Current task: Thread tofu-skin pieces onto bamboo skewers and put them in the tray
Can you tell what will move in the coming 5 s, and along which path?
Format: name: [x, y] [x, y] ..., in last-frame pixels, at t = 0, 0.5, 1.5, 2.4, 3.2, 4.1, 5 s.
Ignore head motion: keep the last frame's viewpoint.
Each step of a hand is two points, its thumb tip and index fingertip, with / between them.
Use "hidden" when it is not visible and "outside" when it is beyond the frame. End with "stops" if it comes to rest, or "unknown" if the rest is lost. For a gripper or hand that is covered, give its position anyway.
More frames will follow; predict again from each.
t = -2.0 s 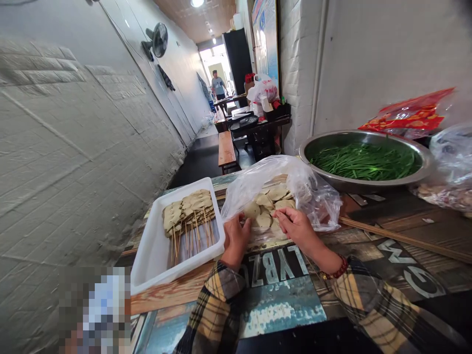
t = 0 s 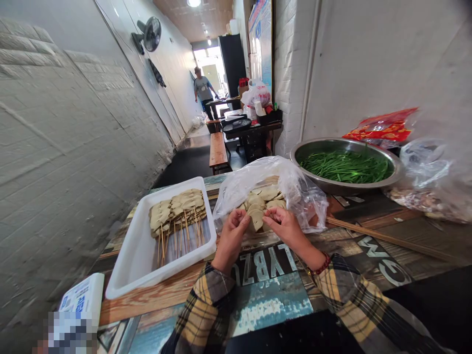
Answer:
bamboo skewer: [279, 224] [275, 225] hidden [266, 232] stops
oval tofu-skin piece: [255, 215] [247, 213] [242, 214] [239, 214] [243, 214] stops

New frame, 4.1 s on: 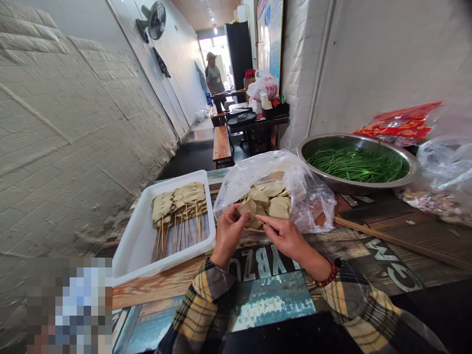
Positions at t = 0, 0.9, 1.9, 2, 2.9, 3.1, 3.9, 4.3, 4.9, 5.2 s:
bamboo skewer: [270, 227] [268, 227] [267, 227] [267, 227] [266, 229] [266, 230] [262, 230] [261, 232] [264, 232] [268, 230]
left hand: [251, 213]/[249, 208] [246, 210]/[247, 214] [248, 213]/[248, 221] [249, 213]/[249, 222] [248, 212]/[251, 219] [249, 212]/[249, 223] [247, 211]/[247, 215] [244, 208]/[244, 211] [250, 210]/[247, 212] [257, 213]/[254, 213]
right hand: [265, 227]/[253, 217] [265, 227]/[254, 220] [263, 229]/[254, 222] [263, 228]/[255, 222] [260, 226]/[256, 226] [257, 224]/[257, 229] [256, 225]/[257, 232] [256, 229]/[256, 236] [258, 227]/[258, 236] [260, 223]/[259, 232]

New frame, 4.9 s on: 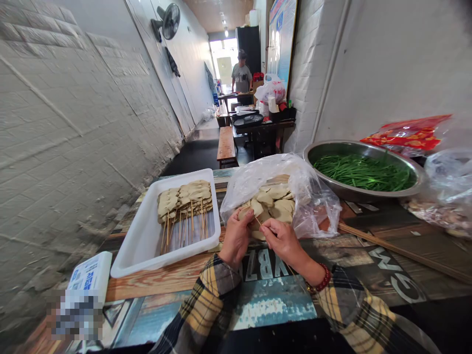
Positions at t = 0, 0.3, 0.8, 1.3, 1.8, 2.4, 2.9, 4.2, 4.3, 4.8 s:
bamboo skewer: [268, 233] [272, 231] [285, 221] [287, 222] [284, 223] [275, 231] [273, 234] stops
oval tofu-skin piece: [254, 208] [262, 212] [276, 220] [277, 219] [270, 218] [263, 220] [263, 224] stops
left hand: [256, 210]/[253, 212] [263, 213]/[259, 214] [248, 207]/[249, 206] [247, 217]/[246, 208] [244, 206]/[247, 207] [246, 205]/[246, 204] stops
right hand: [262, 227]/[262, 236] [264, 224]/[263, 232] [277, 212]/[277, 220] [279, 211]/[278, 218] [277, 212]/[276, 220] [269, 226]/[270, 235] [270, 230]/[272, 240] stops

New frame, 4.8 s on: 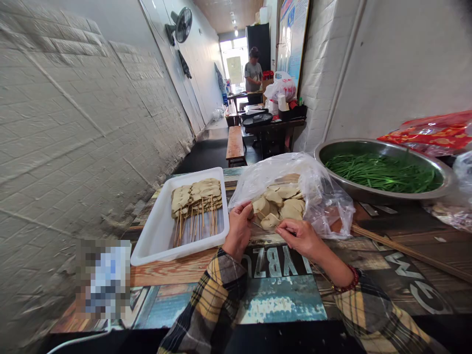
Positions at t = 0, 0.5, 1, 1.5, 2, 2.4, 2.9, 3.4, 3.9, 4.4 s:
oval tofu-skin piece: [259, 206] [260, 206] [262, 206] [264, 206] [262, 206] [262, 206] [264, 207] [264, 206] [267, 209] [269, 210]
left hand: [256, 205]/[253, 203] [258, 205]/[256, 205] [258, 206]/[256, 204] [260, 206]/[260, 203] [260, 205]/[258, 210] [259, 205]/[259, 207] [263, 207]/[261, 213] [264, 207]/[263, 209] [270, 210]/[268, 212] [272, 211]/[270, 214]
right hand: [278, 229]/[279, 238] [277, 229]/[278, 238] [278, 228]/[280, 237] [278, 227]/[280, 236] [275, 228]/[276, 236] [276, 229]/[276, 237] [276, 229]/[277, 238] [276, 227]/[275, 236] [275, 224]/[275, 219] [278, 222]/[274, 222]

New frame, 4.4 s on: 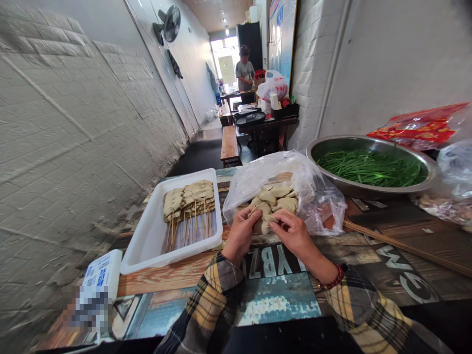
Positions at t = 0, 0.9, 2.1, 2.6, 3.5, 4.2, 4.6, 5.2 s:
bamboo skewer: [277, 230] [272, 233] [279, 230] [286, 245] [296, 256] [293, 258] [295, 261] [316, 282]
oval tofu-skin piece: [268, 224] [264, 221] [275, 215] [280, 228] [289, 238] [286, 240] [286, 241] [303, 268]
oval tofu-skin piece: [262, 210] [256, 210] [263, 208] [270, 219] [283, 226] [280, 228] [281, 230] [293, 253]
oval tofu-skin piece: hidden hidden hidden hidden [253, 207] [257, 207] [259, 207] [272, 233]
left hand: [264, 211]/[263, 214] [254, 206]/[255, 208] [268, 215]/[271, 216] [276, 224]/[277, 223] [257, 215]/[260, 215] [259, 212]/[254, 208] [257, 212]/[255, 210] [277, 240]/[272, 236]
right hand: [271, 222]/[267, 222] [269, 232]/[270, 241] [274, 220]/[271, 230] [285, 240]/[281, 249] [292, 249]/[289, 254] [291, 251]/[285, 257] [292, 250]/[284, 257] [315, 282]/[305, 293]

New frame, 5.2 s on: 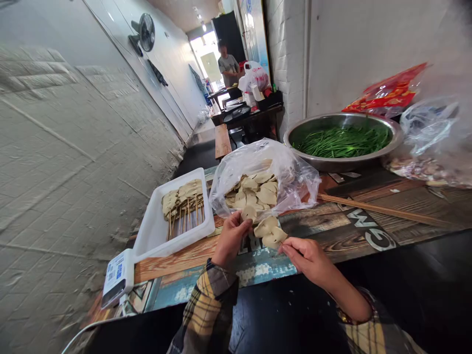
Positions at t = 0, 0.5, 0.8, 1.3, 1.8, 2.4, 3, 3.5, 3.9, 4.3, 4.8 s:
bamboo skewer: [285, 247] [282, 251] [282, 254] [278, 257] stops
oval tofu-skin piece: [274, 238] [272, 244] [272, 246] [269, 249] stops
oval tofu-skin piece: [266, 227] [263, 233] [263, 236] stops
oval tofu-skin piece: [249, 214] [246, 220] [240, 221] [236, 224] stops
left hand: [254, 220]/[252, 217] [248, 223]/[248, 218] [242, 225]/[241, 218] [239, 225]/[239, 220] stops
right hand: [282, 246]/[278, 257] [280, 251]/[278, 261] [279, 253]/[277, 263] [276, 257]/[277, 266] stops

